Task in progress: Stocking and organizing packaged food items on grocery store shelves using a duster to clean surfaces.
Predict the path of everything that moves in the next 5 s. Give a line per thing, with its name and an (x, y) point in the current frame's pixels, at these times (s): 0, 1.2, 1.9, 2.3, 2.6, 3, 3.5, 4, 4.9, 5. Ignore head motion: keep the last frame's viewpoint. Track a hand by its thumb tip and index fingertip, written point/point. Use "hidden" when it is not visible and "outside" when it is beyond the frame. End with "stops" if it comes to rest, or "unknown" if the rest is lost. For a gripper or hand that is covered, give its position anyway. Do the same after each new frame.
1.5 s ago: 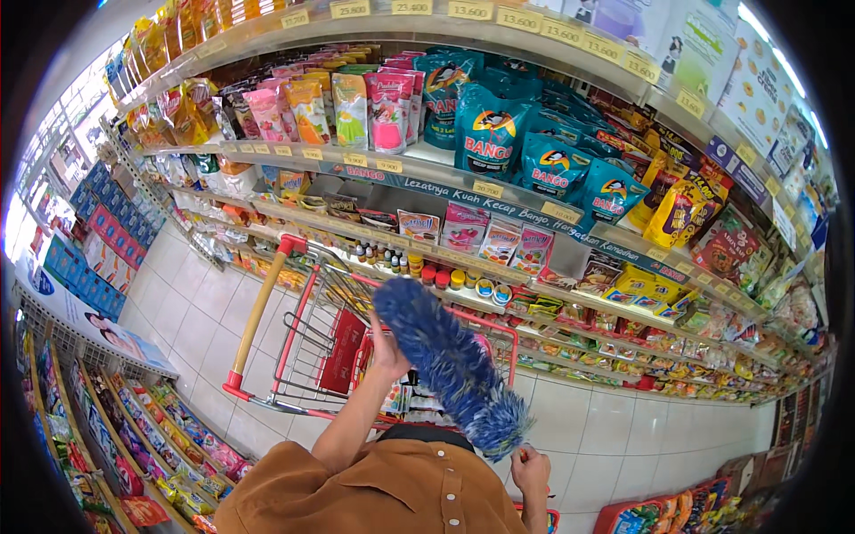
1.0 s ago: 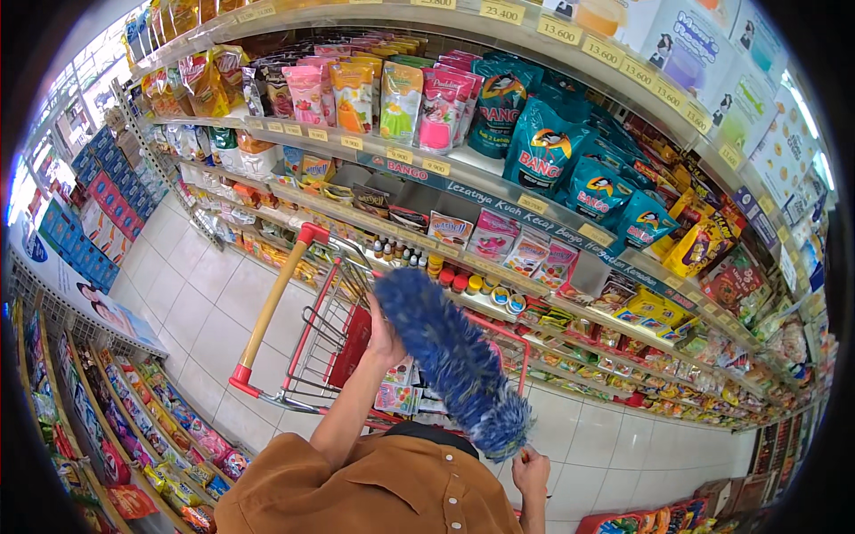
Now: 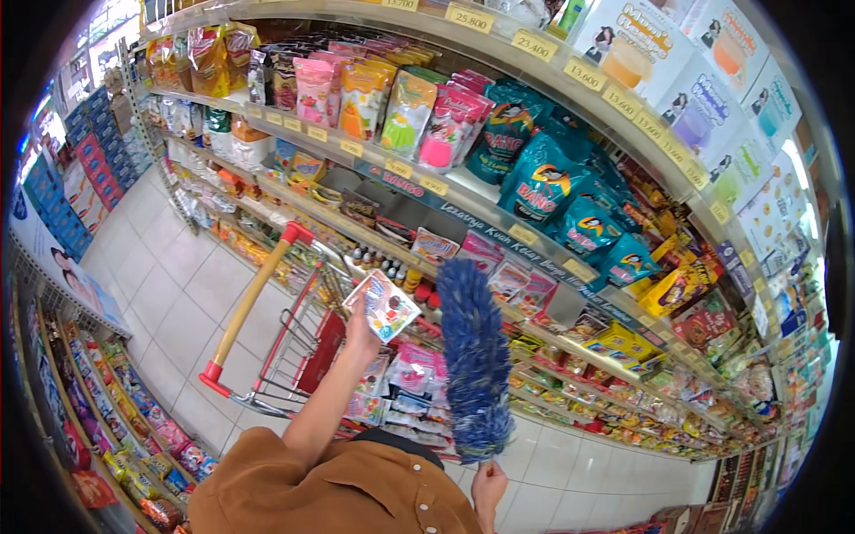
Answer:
blue fluffy duster: (474, 359) (473, 390) (451, 394) (457, 401) (453, 399) (466, 414) (469, 420) (425, 387) (443, 376) (467, 377)
white and brown jelly powder packet: (382, 306) (384, 291) (430, 240) (434, 240) (429, 250) stops
white and brown jelly powder packet: hidden hidden hidden hidden hidden hidden (372, 351) (378, 338) (393, 321) (404, 317)
left hand: (360, 293)/(379, 289) (372, 276)/(377, 272) (420, 236)/(422, 225) (422, 223)/(425, 216) (428, 229)/(432, 222) (380, 333)/(381, 327) (370, 341)/(371, 332) (379, 327)/(382, 327) (389, 315)/(395, 303) (393, 311)/(397, 301)
right hand: (484, 460)/(483, 469) (484, 482)/(487, 482) (460, 483)/(461, 485) (457, 488)/(461, 489) (460, 483)/(461, 486) (462, 497)/(457, 502) (457, 505)/(453, 510) (455, 485)/(453, 490) (464, 470)/(465, 475) (471, 467)/(470, 476)

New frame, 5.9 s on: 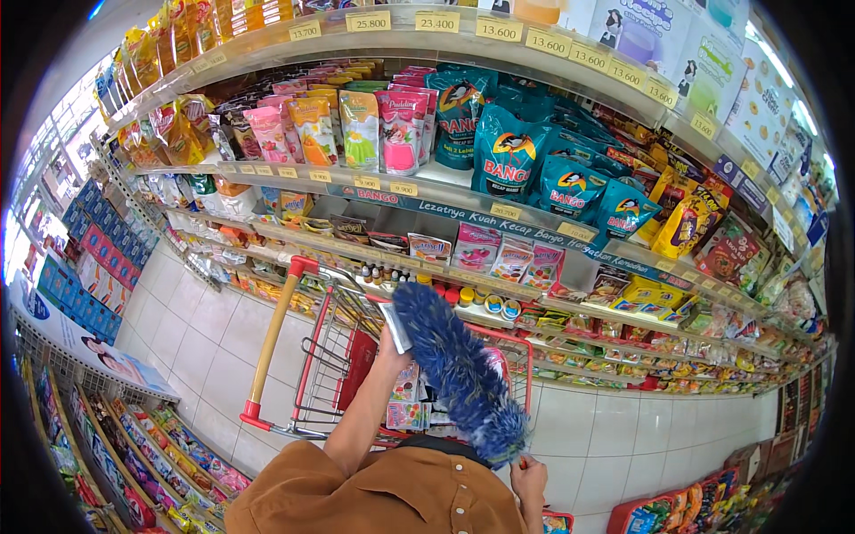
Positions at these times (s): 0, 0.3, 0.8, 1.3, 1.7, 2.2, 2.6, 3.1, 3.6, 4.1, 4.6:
blue fluffy duster: (458, 371) (455, 370) (516, 371) (518, 384) (507, 385) (513, 367) (496, 374) (488, 370) (490, 377) (488, 376) (482, 376)
white and brown jelly powder packet: (394, 327) (393, 330) (387, 329) (419, 238) (435, 240) (428, 245) stops
left hand: (395, 308)/(416, 305) (389, 305)/(414, 301) (365, 303)/(396, 316) (403, 242)/(406, 231) (431, 243)/(429, 224) (426, 441)/(414, 442) (409, 465)/(388, 476) unknown
right hand: (513, 457)/(517, 460) (514, 458)/(518, 458) (527, 466)/(526, 474) (523, 472)/(520, 482) (517, 475)/(514, 486) (525, 459)/(524, 467) (530, 455)/(532, 464) (530, 446)/(531, 454) (530, 452)/(532, 461) stops

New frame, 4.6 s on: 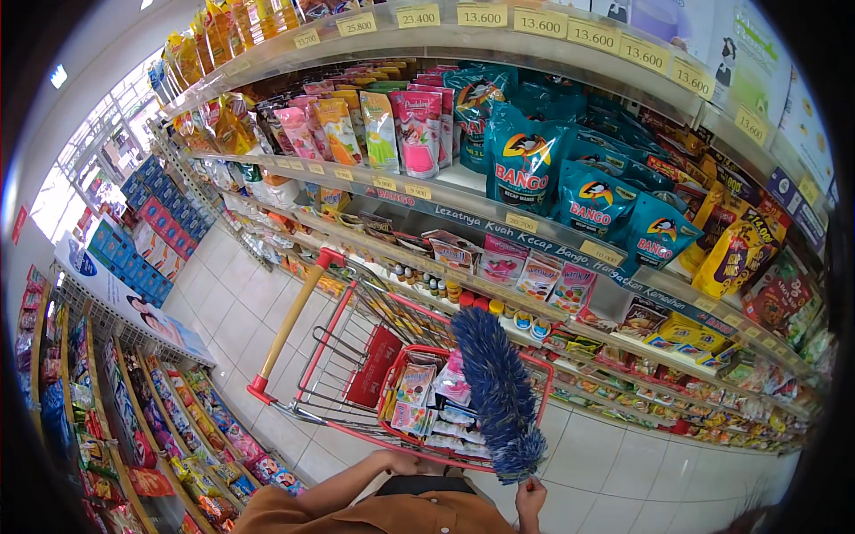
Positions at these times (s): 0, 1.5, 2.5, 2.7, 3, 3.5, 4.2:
blue fluffy duster: (498, 392) (491, 406) (396, 318) (348, 313) (355, 323) (358, 322) (367, 301)
left hand: (428, 469)/(419, 464) (382, 438)/(382, 440) (413, 489)/(394, 481) (411, 492)/(388, 486) (407, 496)/(385, 495) (398, 490)/(375, 487) (387, 391)/(396, 388)
right hand: (523, 480)/(524, 485) (510, 493)/(508, 500) (464, 400)/(471, 391) (422, 390)/(430, 384) (416, 396)/(424, 392) (420, 396)/(430, 392) (438, 420)/(439, 412)

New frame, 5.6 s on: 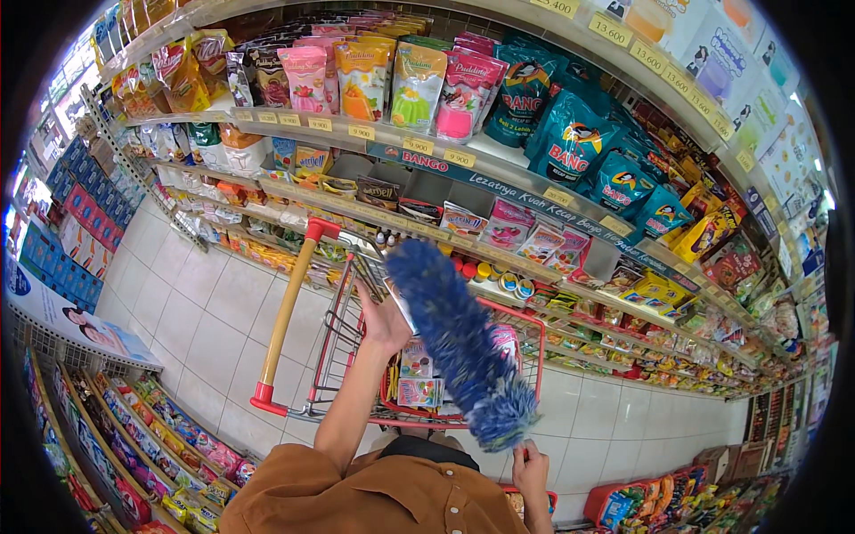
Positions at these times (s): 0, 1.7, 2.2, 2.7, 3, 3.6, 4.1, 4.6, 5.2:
blue fluffy duster: (460, 342) (502, 335) (560, 376) (540, 405) (540, 413) (548, 411) (547, 417) (548, 411) (531, 363)
white and brown jelly powder packet: (399, 304) (456, 319) (473, 220) (459, 207) (476, 214) (466, 223) stops
white and brown jelly powder packet: hidden hidden (420, 355) (420, 355) (420, 355) (420, 355) (420, 355) (427, 349) (436, 336)
left hand: (353, 277)/(415, 272) (427, 293)/(473, 281) (450, 224)/(445, 224) (443, 206)/(447, 196) (456, 200)/(458, 193) (449, 207)/(450, 195) (424, 348)/(417, 334) (427, 369)/(410, 330) (428, 332)/(427, 324)
right hand: (515, 446)/(519, 449) (548, 436)/(549, 441) (545, 465)/(539, 471) (497, 488)/(508, 487) (502, 485)/(505, 485) (528, 482)/(524, 483) (514, 495)/(511, 497) (520, 482)/(516, 486) (533, 458)/(529, 464)

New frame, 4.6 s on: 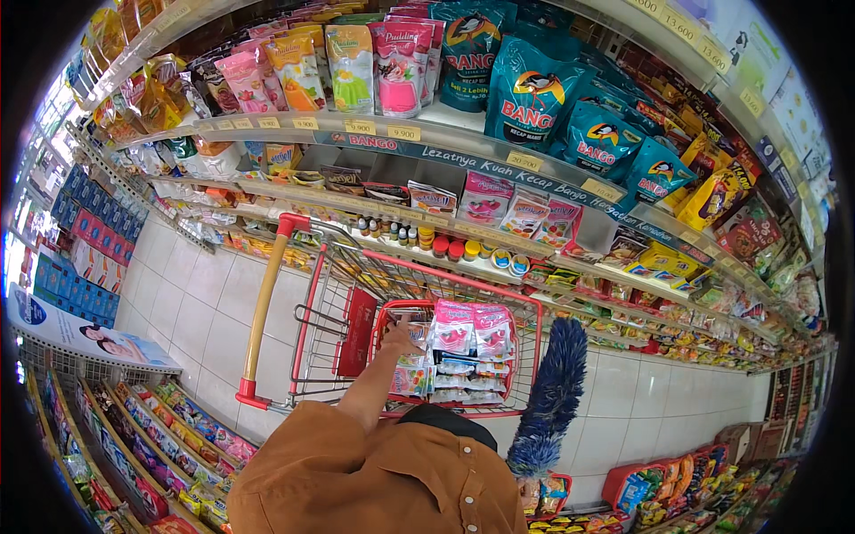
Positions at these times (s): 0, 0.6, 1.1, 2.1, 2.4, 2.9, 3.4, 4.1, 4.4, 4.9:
blue fluffy duster: (552, 396) (531, 346) (486, 344) (465, 345) (473, 336) (483, 337) (478, 348) (534, 349) (519, 354) (515, 353)
white and brown jelly powder packet: (415, 335) (415, 323) hidden hidden hidden hidden hidden (416, 277) (389, 193) (430, 182)
left hand: (422, 354)/(404, 315) (414, 317)/(414, 309) (401, 287)/(452, 280) (361, 304)/(426, 272) (367, 297)/(419, 270) (423, 281)/(441, 271) (412, 287)/(445, 272) (387, 242)/(401, 242) (367, 180)/(374, 175) (405, 163)/(398, 153)
right hand: (520, 473)/(517, 476) (533, 448)/(529, 454) (548, 427)/(552, 432) (550, 417)/(554, 419) (550, 413)/(555, 417) (555, 422)/(555, 429) (552, 432)/(556, 436) (557, 447)/(558, 455) (539, 449)/(537, 458) (532, 447)/(531, 457)

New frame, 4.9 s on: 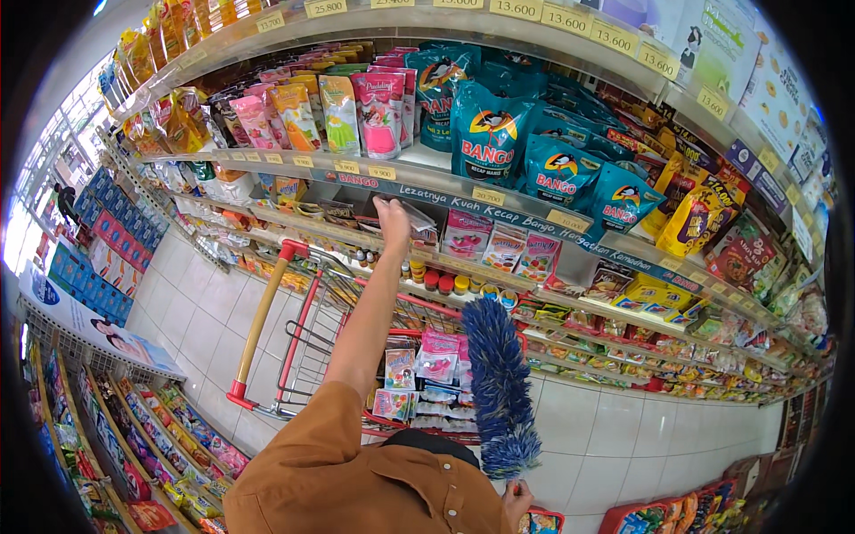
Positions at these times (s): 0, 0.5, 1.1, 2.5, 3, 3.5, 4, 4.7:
blue fluffy duster: (500, 386) (502, 385) (513, 389) (469, 371) (470, 366) (487, 357) (509, 344) (467, 367)
white and brown jelly powder packet: (399, 368) (399, 368) (399, 367) (407, 340) (411, 341) (424, 333) (437, 325) (407, 336)
left hand: (392, 200)/(387, 191) (408, 201)/(388, 199) (403, 369)/(385, 365) (373, 317)/(420, 309) (362, 322)/(414, 307) (396, 317)/(418, 313) (421, 313)/(433, 311) (396, 305)/(427, 297)
right hand: (512, 480)/(511, 489) (516, 477)/(516, 484) (519, 479)/(516, 487) (523, 449)/(529, 456) (523, 448)/(529, 454) (533, 441)/(536, 449) (531, 446)/(528, 452) (527, 452)/(530, 458)

